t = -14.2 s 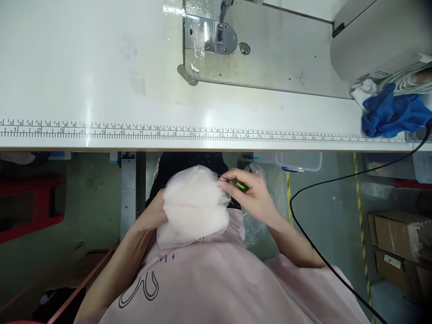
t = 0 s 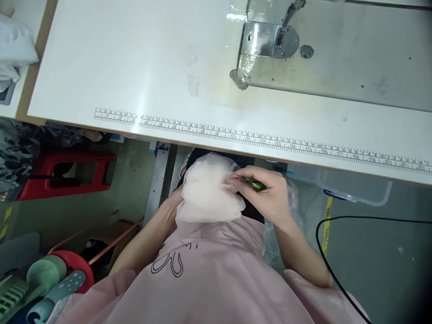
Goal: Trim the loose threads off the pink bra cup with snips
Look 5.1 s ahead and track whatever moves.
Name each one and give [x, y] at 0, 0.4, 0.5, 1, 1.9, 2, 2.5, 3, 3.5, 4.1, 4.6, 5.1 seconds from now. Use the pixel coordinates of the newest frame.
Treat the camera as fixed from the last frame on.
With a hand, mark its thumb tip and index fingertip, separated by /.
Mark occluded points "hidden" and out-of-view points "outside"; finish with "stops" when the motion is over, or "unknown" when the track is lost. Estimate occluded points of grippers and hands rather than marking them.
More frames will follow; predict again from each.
pale pink bra cup: [210, 190] [213, 198] [210, 197] [214, 197] [216, 197] [216, 198] stops
green-handled thread snips: [251, 183] [239, 175] [243, 183] [242, 185] [245, 188] [247, 189] [247, 187] [247, 190] [247, 185] [252, 186] [249, 186] [258, 182]
right hand: [231, 180]/[226, 182] [227, 175]/[214, 166] [225, 184]/[215, 177] [226, 184]/[221, 187] [235, 189]/[239, 188] [235, 189]/[240, 188] [236, 186]/[240, 188] [236, 189]/[241, 186] [238, 186]/[238, 183] [241, 185]/[244, 181] [238, 186]/[241, 180] [250, 179]/[248, 178]

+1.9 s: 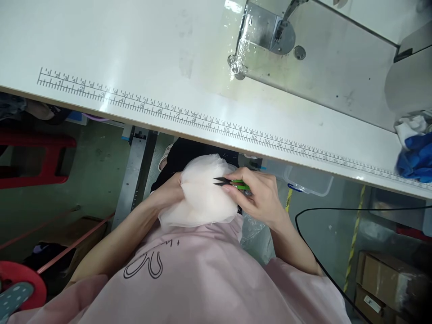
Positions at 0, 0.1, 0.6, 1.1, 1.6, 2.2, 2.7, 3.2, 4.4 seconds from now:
green-handled thread snips: [234, 184] [235, 185] [235, 183] [235, 186] [235, 181] [241, 182] [237, 181] [246, 178] [236, 184]
left hand: [211, 189]/[213, 180] [212, 189]/[214, 179] [208, 200]/[207, 190] [213, 192]/[217, 178] [210, 192]/[215, 180] [206, 196]/[207, 185] [205, 197]/[207, 187] [203, 197]/[203, 190] [205, 197]/[206, 188]
right hand: [224, 185]/[227, 183] [224, 184]/[228, 184] [225, 181]/[228, 184] [225, 185]/[230, 181] [227, 181]/[226, 179] [229, 181]/[233, 176] [227, 181]/[230, 176] [239, 175]/[236, 174] [228, 181]/[229, 183]

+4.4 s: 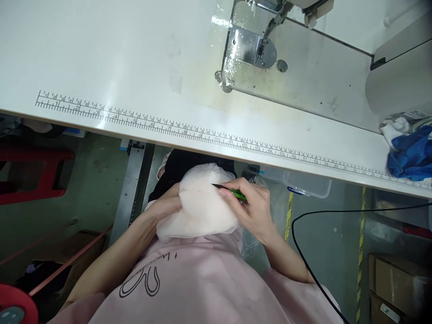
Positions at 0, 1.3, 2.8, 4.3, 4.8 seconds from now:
green-handled thread snips: [231, 191] [220, 197] [229, 196] [228, 199] [226, 194]
left hand: [201, 205]/[202, 196] [203, 200]/[202, 190] [201, 201]/[201, 192] [202, 202]/[203, 187] [202, 200]/[202, 186]
right hand: [222, 188]/[223, 190] [217, 199]/[211, 185] [226, 198]/[222, 185] [221, 199]/[219, 186] [219, 194]/[217, 181]

